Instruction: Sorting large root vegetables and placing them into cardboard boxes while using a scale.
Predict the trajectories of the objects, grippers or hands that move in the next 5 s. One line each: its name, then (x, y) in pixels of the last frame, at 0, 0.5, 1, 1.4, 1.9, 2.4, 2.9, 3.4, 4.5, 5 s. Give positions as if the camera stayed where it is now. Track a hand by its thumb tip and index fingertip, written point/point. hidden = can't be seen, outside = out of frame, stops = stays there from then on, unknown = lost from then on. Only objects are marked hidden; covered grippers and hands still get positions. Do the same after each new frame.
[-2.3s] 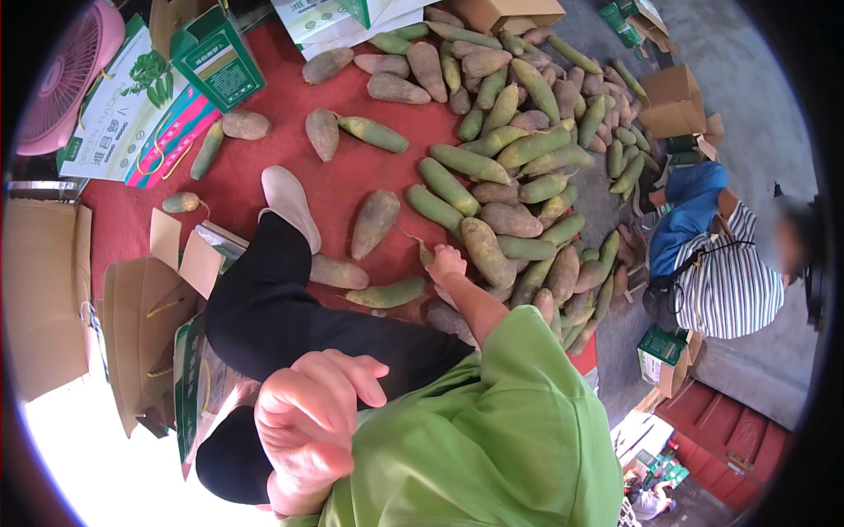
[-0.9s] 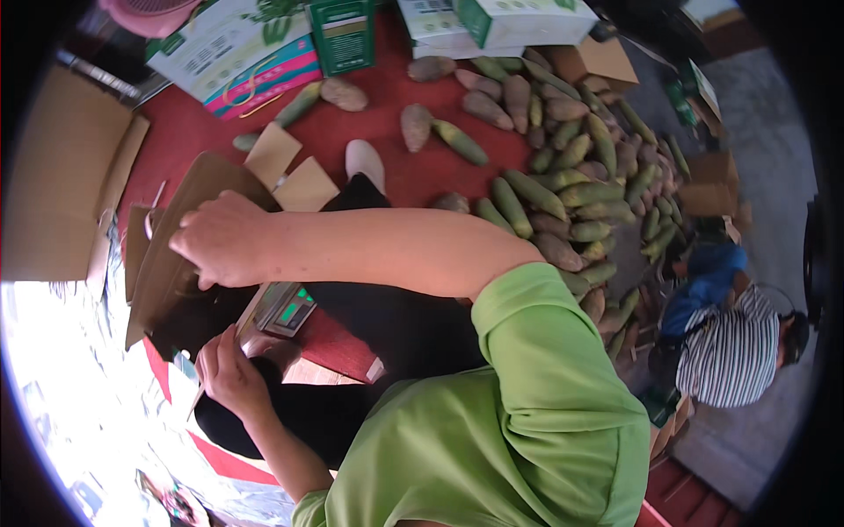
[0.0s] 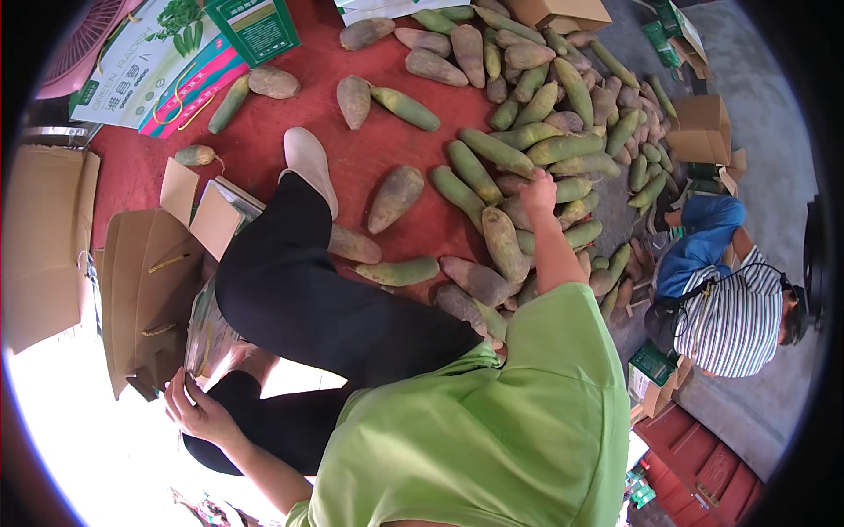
long green radish: (497, 152) (488, 152) (494, 150) (354, 93) (179, 314) (194, 291) stops
green radish with yellowish tip: (405, 108) (405, 108) (405, 108) (405, 108) (405, 108) (405, 108) (405, 108) (405, 108) (447, 174) (441, 235)
left hand: (184, 378)/(179, 371) (190, 387)/(185, 377) (204, 382)/(194, 372) (206, 375)/(197, 366) (200, 378)/(193, 365) (189, 372)/(184, 363) (185, 378)/(180, 369) (189, 388)/(183, 379) stops
right hand: (518, 187)/(532, 170) (502, 184)/(516, 161) (499, 167)/(501, 166) (389, 145)/(376, 108) (153, 319)/(157, 282) (402, 210)/(403, 204) (439, 227)/(439, 222) (434, 152)/(441, 135) (430, 204)/(436, 203) (459, 224)/(449, 213)

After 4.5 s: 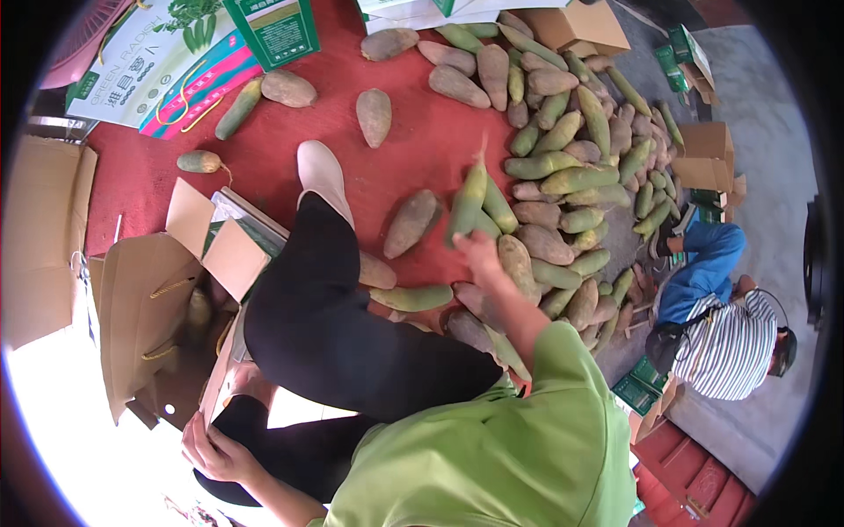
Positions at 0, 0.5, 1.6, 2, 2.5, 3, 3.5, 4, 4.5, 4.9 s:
green radish with yellowish tip: (468, 200) (457, 260) (361, 108) (190, 305) hidden hidden hidden (233, 299) stops
scuffed green radish: (411, 298) (411, 298) (411, 298) (411, 298) (411, 298) (411, 298) (398, 298) (401, 251) (408, 157) (142, 312)
left hand: (201, 422)/(194, 414) (200, 422)/(195, 410) (218, 414)/(208, 406) (214, 413)/(204, 403) (206, 414)/(197, 405) (199, 414)/(188, 407) (201, 419)/(188, 413) (233, 421)/(211, 415) stops
right hand: (450, 229)/(454, 228) (476, 250)/(466, 238) (416, 153)/(382, 88) (143, 354)/(140, 356) (220, 240)/(187, 227) (466, 279)/(458, 262) (421, 311)/(412, 288) (450, 289)/(443, 275) (434, 216)/(421, 162) (182, 351)/(122, 315)

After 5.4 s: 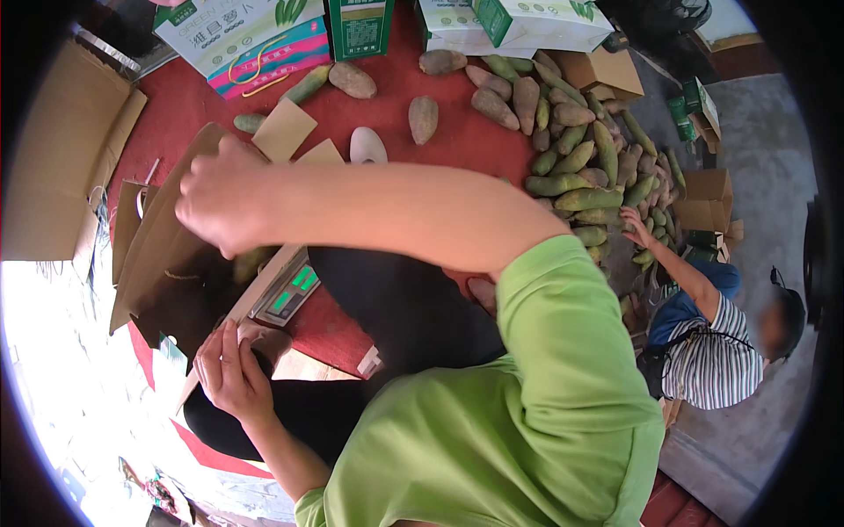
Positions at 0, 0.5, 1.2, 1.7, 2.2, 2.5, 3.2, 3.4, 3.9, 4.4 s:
scuffed green radish: (251, 261) (251, 223) stops
smooth green radish: hidden hidden (484, 215) (483, 223) (492, 148) (267, 112) (203, 319) stops
left hand: (241, 339)/(230, 324) (225, 338)/(215, 323) (212, 349)/(198, 335) (226, 354)/(214, 339) (251, 342)/(231, 331) (261, 341)/(236, 325) (245, 338)/(224, 322) (226, 346)/(210, 329) (200, 349)/(190, 333) (207, 342)/(195, 327)
right hand: (224, 240)/(212, 216) (471, 207)/(470, 194) (485, 225)/(491, 210) (485, 239)/(495, 219) (494, 171)/(500, 136) (349, 130)/(285, 60) (198, 219)/(169, 186) (389, 134)/(384, 105) (492, 279)/(493, 268) (496, 287)/(495, 279)

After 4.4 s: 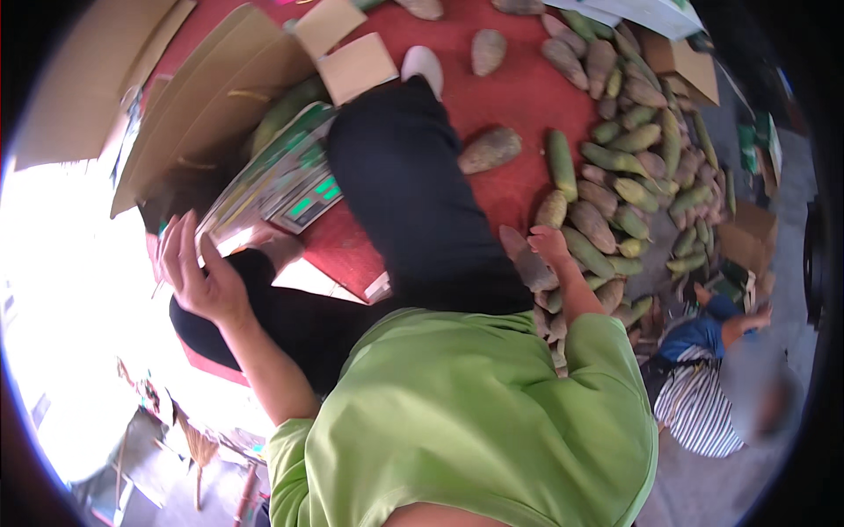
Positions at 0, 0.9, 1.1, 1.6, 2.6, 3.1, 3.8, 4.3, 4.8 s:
curved green radish: (587, 253) (587, 253) (587, 253) (573, 242) (578, 243) (503, 48) (216, 167) stops
left hand: (201, 233)/(190, 215) (196, 236)/(186, 217) (184, 246)/(177, 229) (184, 241)/(177, 224) (232, 245)/(217, 235) (237, 242)/(219, 231) (221, 240)/(202, 224) (215, 236)/(195, 220) (206, 245)/(174, 223)
right hand: (525, 242)/(526, 233) (504, 233)/(506, 231) (498, 228)/(503, 224) (588, 252)/(591, 246) (586, 260)/(587, 264) (579, 107)/(554, 72) (462, 24)/(481, 42) (552, 125)/(547, 114) outside

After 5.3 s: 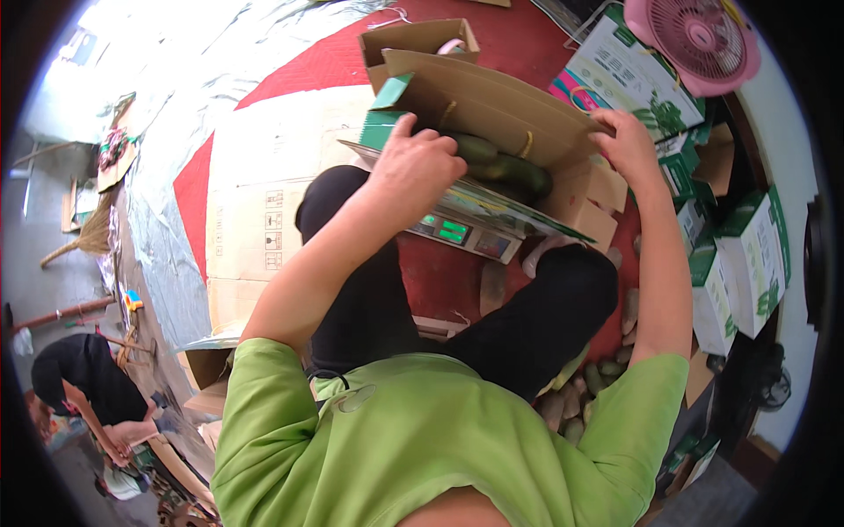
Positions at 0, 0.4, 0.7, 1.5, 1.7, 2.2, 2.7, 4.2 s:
open cardboard gift box with yellow handles: (488, 155) (488, 151) (457, 123) (213, 218) (224, 285) (238, 318) stops
left hand: (437, 175)/(445, 173) (442, 174)/(446, 175) (376, 140)/(382, 141) (149, 279)/(147, 278) (170, 328)/(173, 329) (207, 339)/(203, 327) (374, 256)/(372, 247) (303, 270)/(303, 263)
right hand: (594, 136)/(595, 122) (579, 118)/(582, 112) (538, 62)/(545, 60) (198, 140)/(209, 126) (214, 228)/(220, 219) (228, 236)/(230, 229) (509, 95)/(499, 88) (590, 237)/(587, 232)

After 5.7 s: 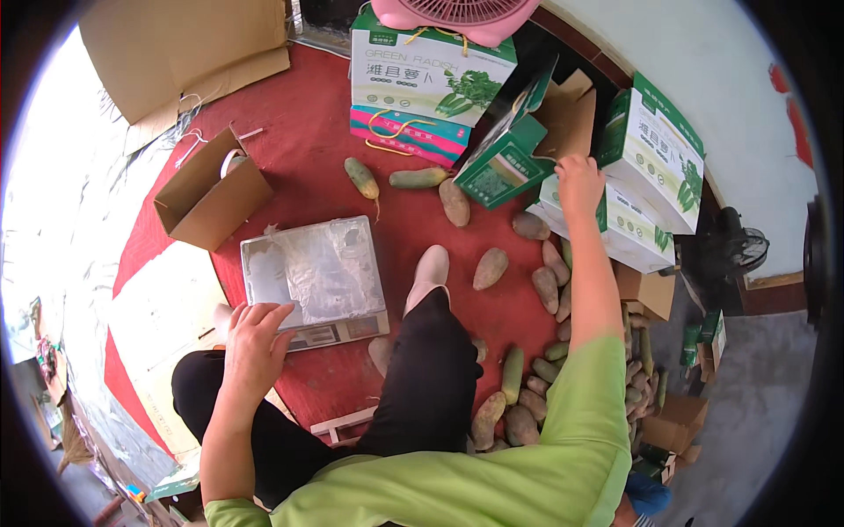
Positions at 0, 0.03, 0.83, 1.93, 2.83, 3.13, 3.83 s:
green and white radish gift box: (525, 142) (523, 149) (524, 229) (489, 226) (256, 309) (281, 278) (287, 272)
left hand: (287, 337)/(288, 308) (287, 338)/(288, 309) (294, 346)/(295, 319) (302, 347)/(297, 328) (230, 372)/(222, 350) (153, 491)/(139, 487) outside
right hand: (562, 167)/(564, 166) (561, 173)/(563, 172) (585, 262)/(587, 266) (610, 194)/(623, 195) (367, 271)/(368, 261) (363, 259)/(362, 249) (362, 248)/(356, 237)

